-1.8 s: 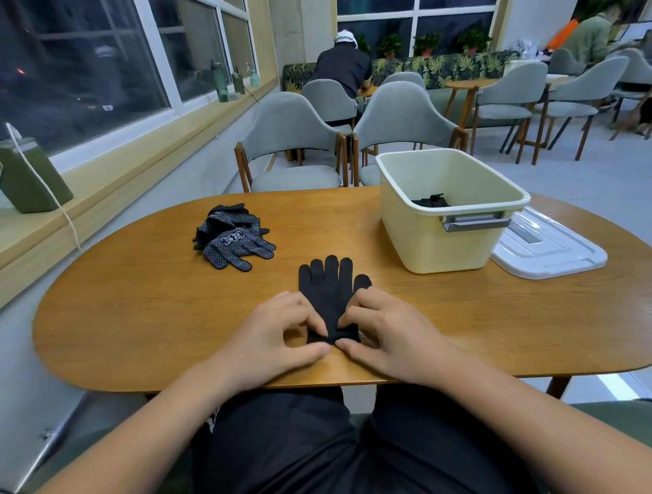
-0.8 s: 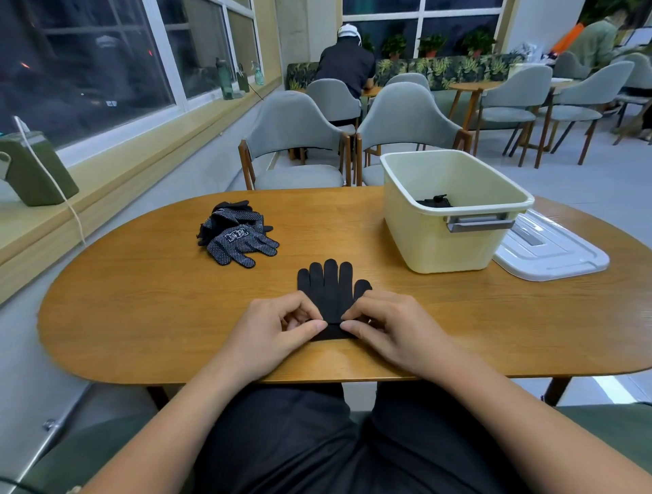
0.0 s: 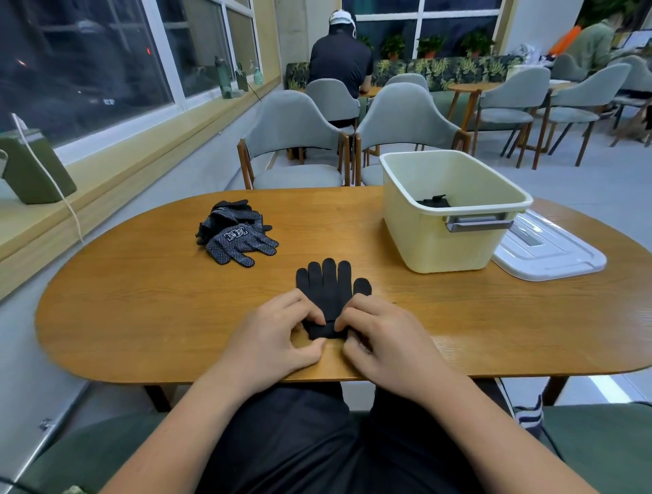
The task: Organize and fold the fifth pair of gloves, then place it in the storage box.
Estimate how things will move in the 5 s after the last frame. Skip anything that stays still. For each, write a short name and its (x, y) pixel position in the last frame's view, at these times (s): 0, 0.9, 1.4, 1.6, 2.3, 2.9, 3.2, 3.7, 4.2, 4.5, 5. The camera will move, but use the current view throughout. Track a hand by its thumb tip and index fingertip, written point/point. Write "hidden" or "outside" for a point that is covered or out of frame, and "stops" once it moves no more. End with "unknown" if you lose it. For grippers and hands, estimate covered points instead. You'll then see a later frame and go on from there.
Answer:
left hand: (323, 341)/(322, 327) (313, 322)/(310, 328) (313, 320)/(307, 325) (313, 317)/(316, 314) (323, 330)/(320, 318) (318, 317)/(317, 313) (315, 306)/(310, 317) (316, 319)/(320, 311) (317, 314)/(318, 307) (308, 322)/(313, 319) (308, 304)/(307, 314)
right hand: (353, 336)/(344, 334) (338, 323)/(343, 324) (344, 310)/(347, 317) (344, 310)/(344, 312) (340, 330)/(342, 319) (337, 319)/(344, 312) (339, 309)/(349, 318) (340, 298)/(350, 305) (336, 321)/(331, 308) (328, 327)/(323, 315) (332, 305)/(333, 310)

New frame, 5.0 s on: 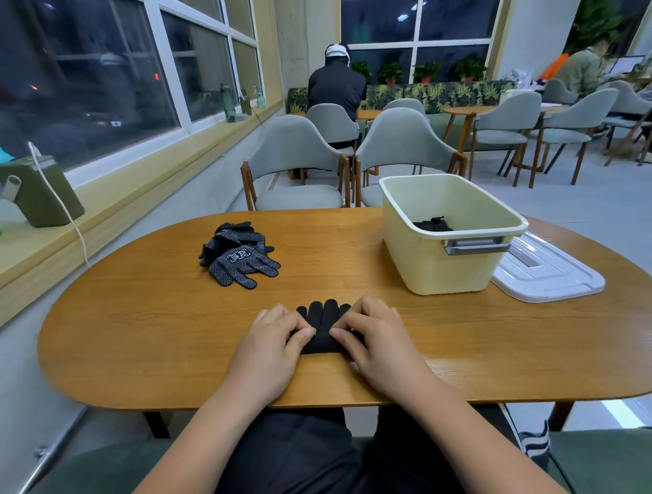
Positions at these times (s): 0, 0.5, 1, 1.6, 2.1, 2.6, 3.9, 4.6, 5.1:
pair of black gloves: (323, 331) (323, 330) (320, 329) (323, 329) (323, 324) (323, 325) (328, 322) (325, 315) (326, 310)
left hand: (310, 327)/(309, 337) (313, 322)/(311, 326) (314, 352)/(311, 334) (313, 332)/(312, 331) (309, 312)/(311, 317) (317, 340)/(315, 321) (314, 322)/(312, 316) (318, 320)/(319, 296) (323, 316)/(323, 291)
right hand: (334, 329)/(334, 333) (338, 321)/(333, 321) (335, 348)/(329, 334) (339, 332)/(336, 331) (338, 311)/(337, 310) (334, 334)/(335, 320) (347, 318)/(351, 319) (334, 321)/(334, 303) (332, 313)/(335, 303)

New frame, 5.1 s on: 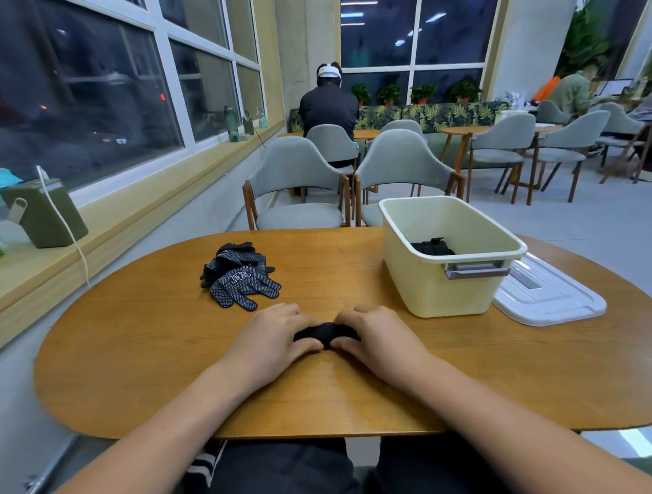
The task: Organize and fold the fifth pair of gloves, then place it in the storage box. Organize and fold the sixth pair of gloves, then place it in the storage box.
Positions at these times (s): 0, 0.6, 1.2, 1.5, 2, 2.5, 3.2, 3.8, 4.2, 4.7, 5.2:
pair of black gloves: (327, 334) (382, 240) (444, 215) (446, 232) (452, 265) (432, 249) stops
black dotted glove: (229, 259) (229, 259) (229, 259) (229, 259) (229, 259) (229, 259) (229, 259) (229, 259) (229, 259) (221, 259) (243, 262)
left hand: (324, 341)/(324, 315) (375, 245)/(379, 224) (441, 218)/(440, 204) (443, 238)/(441, 227) (446, 280)/(427, 266) (444, 236)/(434, 232) (302, 253)/(298, 252) (229, 287)/(225, 288) (219, 276)/(209, 273) (200, 266)/(201, 268) (247, 259)/(245, 252)
right hand: (333, 338)/(336, 327) (391, 242)/(390, 229) (452, 225)/(451, 214) (452, 238)/(454, 230) (455, 270)/(462, 257) (447, 226)/(451, 231) (355, 238)/(353, 243) (332, 305)/(332, 308) stops

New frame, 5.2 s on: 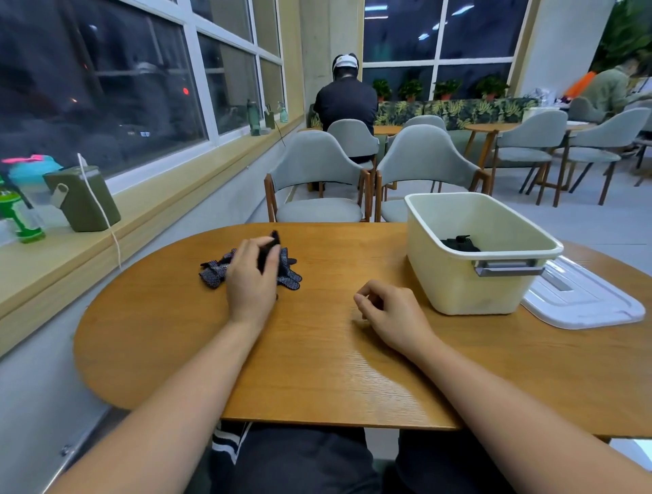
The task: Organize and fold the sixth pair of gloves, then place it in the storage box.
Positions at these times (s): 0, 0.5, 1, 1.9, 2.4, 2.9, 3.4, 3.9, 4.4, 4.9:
black dotted glove: (267, 253) (353, 285) (367, 288) (366, 339) stops
black dotted glove: (216, 271) (216, 271) (216, 271) (216, 271) (216, 271) (216, 271) (225, 268) (225, 268) (222, 257) (317, 281)
left hand: (273, 248)/(272, 242) (344, 295)/(367, 277) (364, 317)/(383, 294) (349, 316)/(348, 308) (336, 302)/(336, 303) (226, 267)/(221, 259) (218, 269)/(215, 275) (233, 274)/(221, 278) (203, 250)/(199, 252) (305, 251)/(302, 241)
right hand: (357, 295)/(359, 303) (380, 255)/(334, 284) (383, 257)/(339, 284) (393, 254)/(375, 260) (384, 273)/(372, 286) (386, 276)/(374, 287) (384, 276)/(373, 291) (383, 276)/(372, 291) (384, 275)/(372, 291) (362, 286)/(362, 287)

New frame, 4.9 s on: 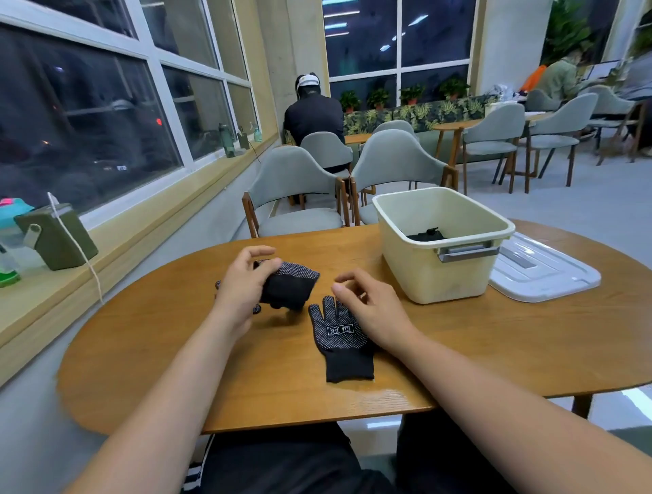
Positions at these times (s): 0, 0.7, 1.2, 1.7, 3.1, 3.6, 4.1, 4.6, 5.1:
black dotted glove: (288, 285) (339, 277) (341, 283) (324, 268) (348, 319) (347, 331) (339, 331) stops
left hand: (279, 260)/(275, 251) (339, 234)/(350, 238) (344, 299)/(343, 270) (320, 245)/(323, 239) (354, 361)/(362, 345) (322, 316)/(328, 315) (316, 306)/(308, 311) stops
right hand: (335, 286)/(337, 287) (323, 292)/(331, 298) (353, 276)/(337, 294) (359, 253)/(330, 289) (369, 241)/(340, 275) (369, 264)/(356, 270) (340, 366)/(344, 347) (346, 353)/(349, 349) (343, 368)/(337, 362)

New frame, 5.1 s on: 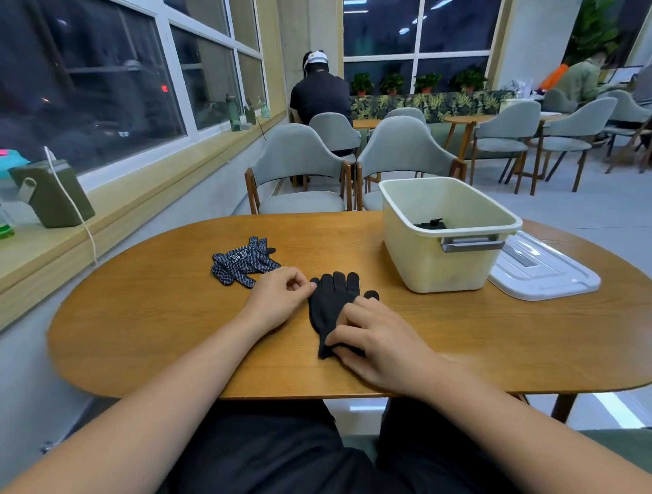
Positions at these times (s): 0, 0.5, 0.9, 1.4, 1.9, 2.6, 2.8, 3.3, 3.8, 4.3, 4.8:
black dotted glove: (332, 311) (335, 309) (335, 310) (334, 311) (334, 310) (336, 310) (338, 315) (333, 332) (339, 312) stops
left hand: (313, 285)/(306, 292) (310, 321)/(317, 318) (308, 321)/(309, 318) (309, 281)/(307, 282) (306, 280)/(304, 282) (321, 269)/(321, 263) (351, 285)/(359, 265) (358, 312)/(373, 283) (328, 291)/(335, 284) (338, 361)/(339, 350) (332, 344)/(335, 338)
right hand: (336, 348)/(330, 342) (336, 339)/(338, 339) (336, 349)/(337, 345) (334, 356)/(342, 356) (334, 355)/(341, 355) (334, 354)/(340, 353) (334, 356)/(339, 354) (332, 357)/(338, 353) (337, 353)/(336, 347) (351, 357)/(353, 348) (351, 355)/(348, 338)

